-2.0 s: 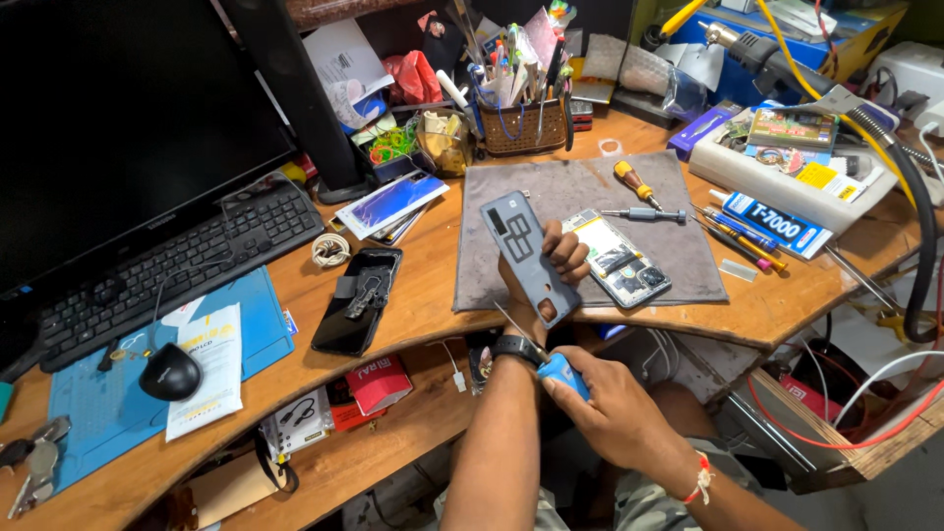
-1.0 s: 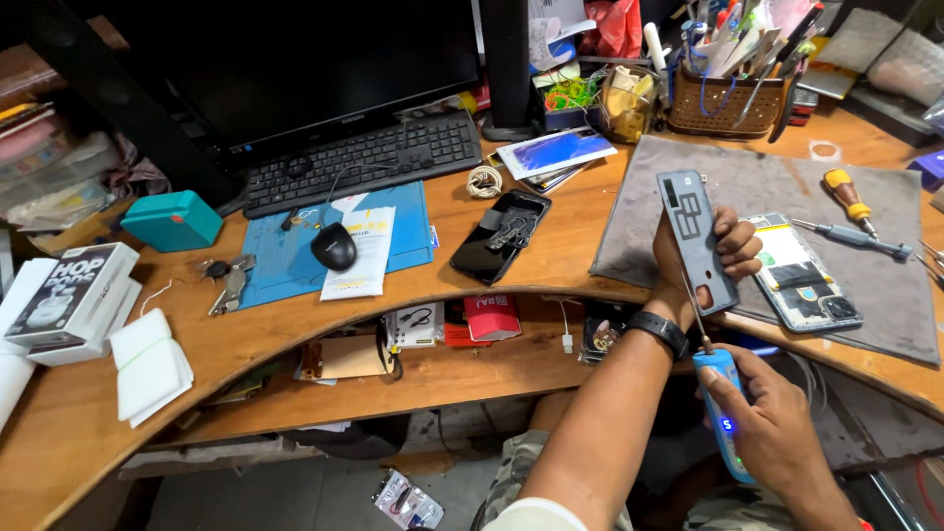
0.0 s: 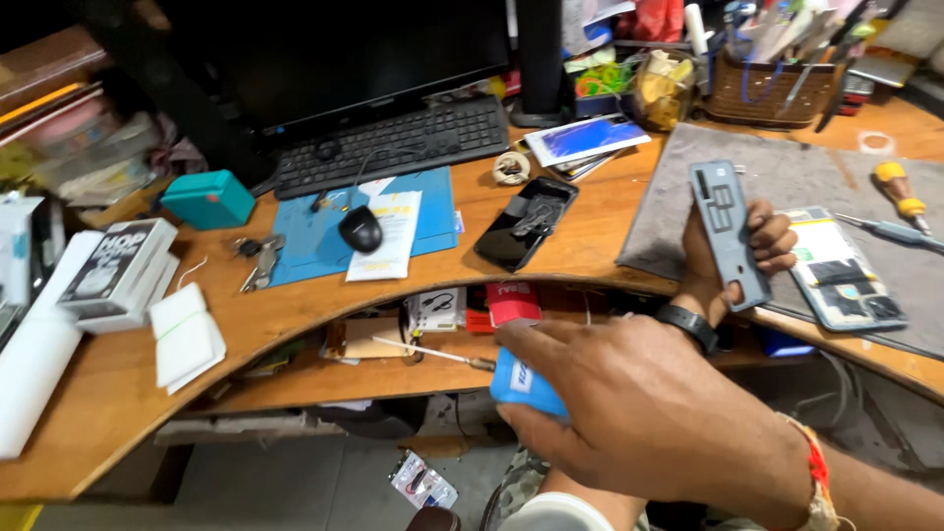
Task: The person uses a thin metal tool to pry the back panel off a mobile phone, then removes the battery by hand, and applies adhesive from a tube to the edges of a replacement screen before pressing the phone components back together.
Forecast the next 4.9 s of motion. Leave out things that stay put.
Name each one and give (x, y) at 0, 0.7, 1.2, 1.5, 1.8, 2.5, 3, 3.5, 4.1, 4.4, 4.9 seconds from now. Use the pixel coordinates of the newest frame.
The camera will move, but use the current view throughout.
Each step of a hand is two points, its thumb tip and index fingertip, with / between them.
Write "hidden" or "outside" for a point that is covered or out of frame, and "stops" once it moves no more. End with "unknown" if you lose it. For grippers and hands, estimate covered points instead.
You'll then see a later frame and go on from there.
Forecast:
gray phone back panel: (730, 236) (763, 234) (760, 229) (784, 233) (800, 236) (813, 263) (811, 268) (815, 270) stops
blue tool with thin metal tip: (519, 379) (819, 391) (809, 384) (811, 386) (809, 383) (828, 411) (817, 392) (807, 386) (803, 378) (800, 368) (795, 363)
left hand: (705, 186)/(743, 235) (700, 182)/(808, 172) (683, 200)/(795, 162) (743, 190)/(797, 160) (715, 181)/(822, 164) (737, 200)/(798, 156) (677, 191)/(789, 175) (671, 193)/(793, 182) (676, 194)/(798, 188) (678, 195)/(797, 194) (680, 194)/(798, 195)
right hand: (526, 421)/(520, 343) (803, 387)/(810, 369) (791, 385)/(819, 356) (793, 386)/(820, 357) (793, 379)/(811, 357) (811, 413)/(837, 375) (801, 387)/(816, 374) (791, 382)/(813, 366) (789, 378)/(817, 360) (786, 368)/(813, 351) (781, 361)/(809, 345)

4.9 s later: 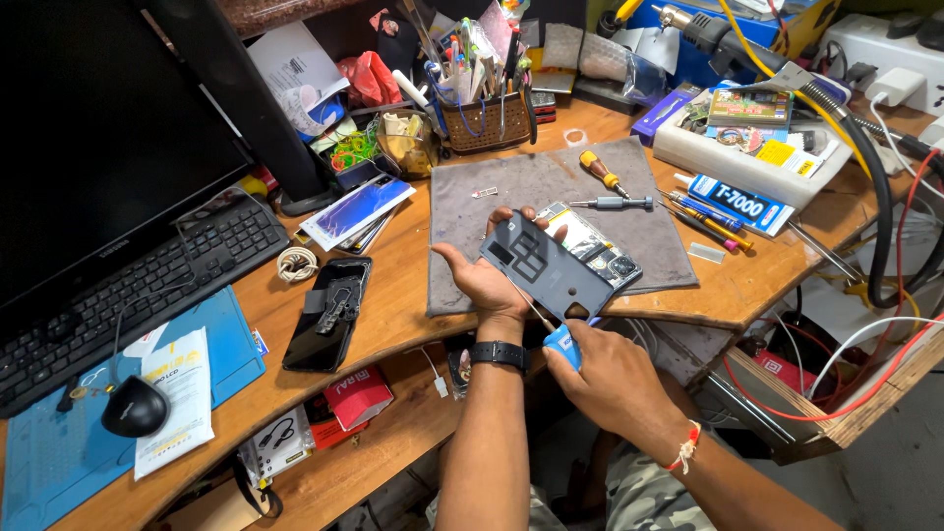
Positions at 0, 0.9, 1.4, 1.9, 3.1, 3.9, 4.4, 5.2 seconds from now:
blue tool with thin metal tip: (563, 347) (562, 342) (558, 339) (556, 338) (548, 335) (585, 322) (581, 324) (575, 327)
right hand: (552, 352)/(567, 326) (550, 345)/(564, 329) (546, 343)/(565, 320) (543, 342)/(564, 321) (535, 341)/(553, 316) (573, 331)/(587, 306) (569, 333)/(583, 309) (565, 333)/(577, 311)

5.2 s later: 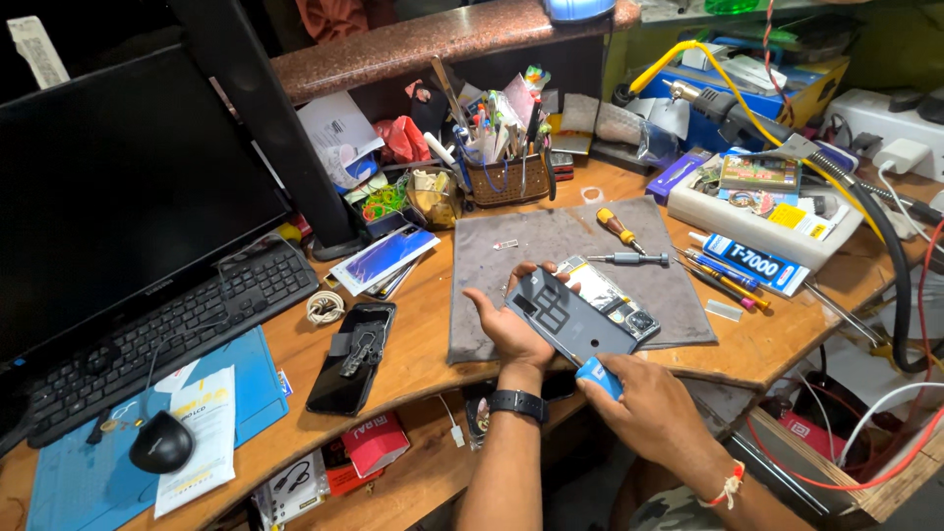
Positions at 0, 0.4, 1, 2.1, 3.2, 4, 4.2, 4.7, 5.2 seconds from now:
blue tool with thin metal tip: (596, 379) (597, 378) (594, 375) (576, 369) (575, 368) (572, 367) stops
right hand: (587, 385)/(598, 363) (585, 387)/(598, 364) (582, 382)/(595, 361) (564, 375)/(577, 357) (563, 375)/(577, 357) (561, 375)/(576, 356) (561, 373)/(576, 352) (558, 377)/(573, 355) (557, 382)/(572, 356)

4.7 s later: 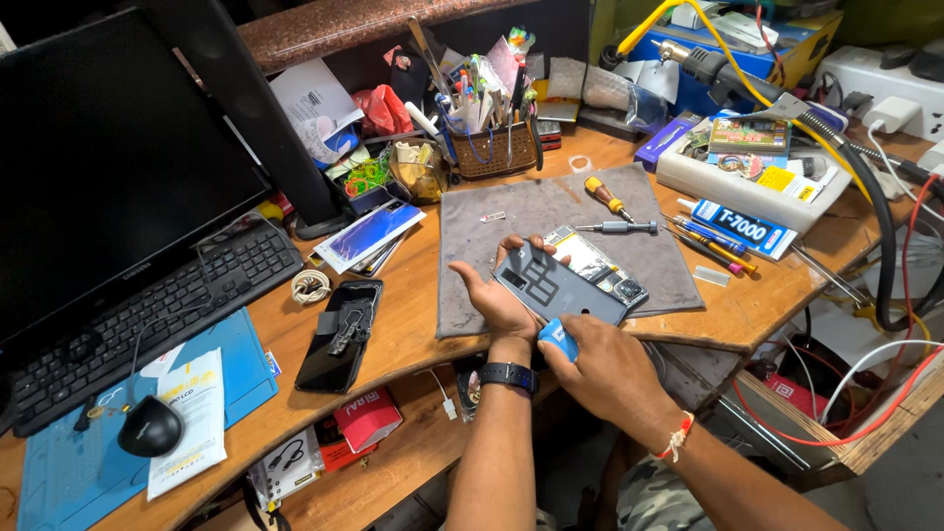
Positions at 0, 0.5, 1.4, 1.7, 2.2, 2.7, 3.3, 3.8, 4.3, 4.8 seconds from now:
gray phone back panel: (559, 292) (558, 292) (563, 293) (563, 293) (563, 293) (561, 292) (564, 293) (576, 290) (585, 295) (571, 297)
blue tool with thin metal tip: (558, 338) (557, 341) (562, 335) (564, 336) (565, 337) (566, 341) (564, 332) (594, 326) (598, 335) (636, 380)
left hand: (444, 264)/(518, 247) (442, 262)/(516, 247) (446, 261)/(519, 249) (446, 263)/(521, 249) (447, 263)/(522, 248) (444, 262)/(517, 248) (448, 261)/(523, 250) (542, 241)/(554, 241) (545, 243)/(561, 247) (491, 237)/(513, 256)
right hand: (547, 346)/(562, 324) (545, 351)/(561, 324) (551, 339)/(555, 330) (551, 339)/(557, 330) (551, 340)/(560, 329) (553, 345)/(561, 342) (552, 335)/(559, 325) (579, 309)/(576, 317) (584, 331)/(585, 328) (620, 381)/(628, 370)

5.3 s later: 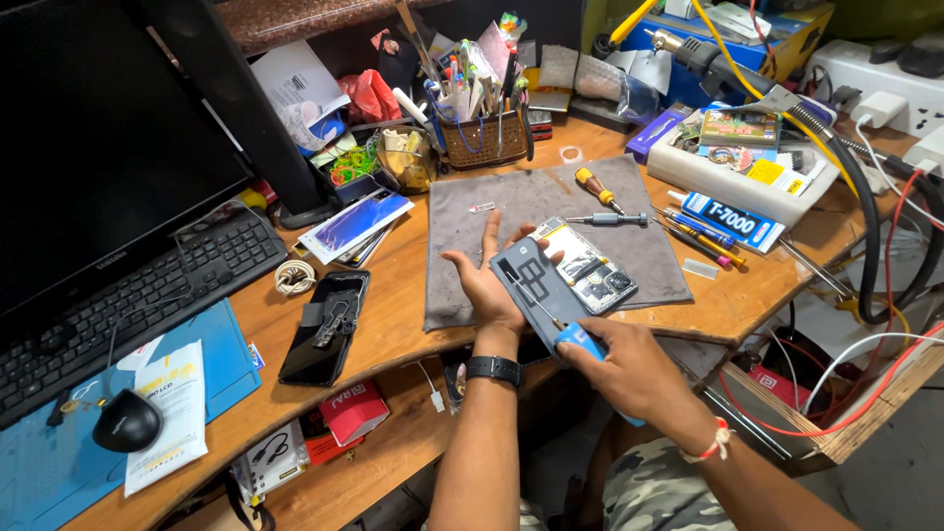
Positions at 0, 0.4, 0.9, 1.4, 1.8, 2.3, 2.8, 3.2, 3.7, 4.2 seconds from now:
blue tool with thin metal tip: (577, 344) (564, 332) stops
left hand: (436, 252)/(498, 210) (439, 253)/(537, 222) (438, 253)/(537, 223) (439, 253)/(535, 222) (437, 251)/(534, 218) (437, 253)/(534, 219) (437, 252)/(537, 220) stops
right hand: (564, 345)/(572, 332) (551, 335)/(556, 326) (552, 337)/(558, 332) (553, 340)/(557, 331) (550, 335)/(553, 325) (550, 335)/(553, 327) (551, 335)/(552, 324) (550, 336)/(549, 327) (548, 335)/(549, 321) (553, 332)/(558, 330)

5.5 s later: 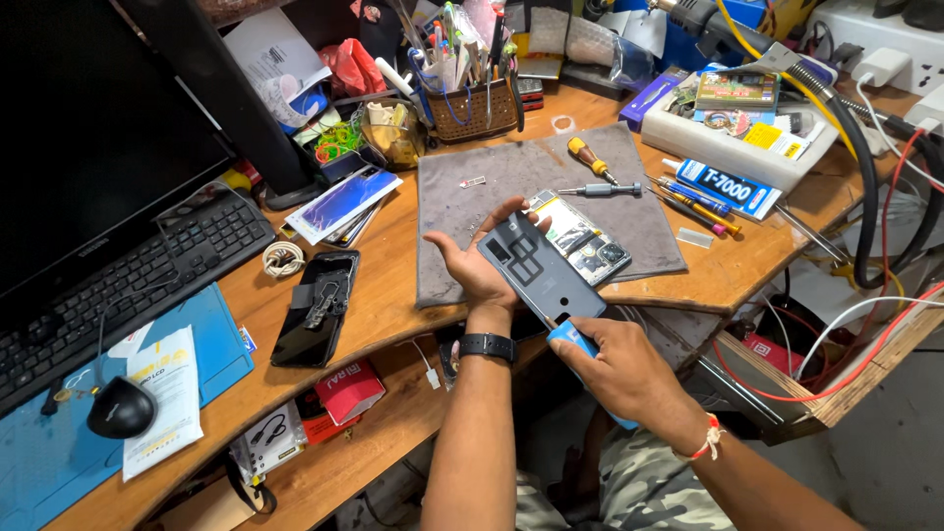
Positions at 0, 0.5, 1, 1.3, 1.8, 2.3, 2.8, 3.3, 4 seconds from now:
blue tool with thin metal tip: (569, 341) (566, 340) (567, 340) (565, 335) (573, 347) (584, 362) (579, 360) (577, 353) (571, 344)
left hand: (417, 236)/(518, 204) (417, 236)/(518, 204) (419, 236)/(518, 204) (420, 237)/(520, 205) (419, 238)/(518, 206) (421, 238)/(517, 210) (420, 241)/(515, 211) (419, 238)/(495, 186) (420, 237)/(497, 185)
right hand: (558, 342)/(562, 336) (555, 342)/(560, 339) (554, 341)/(560, 341) (551, 338)/(554, 327) (560, 348)/(568, 347) (570, 368)/(580, 341) (566, 367)/(578, 341) (564, 362)/(576, 334) (561, 353)/(573, 325)

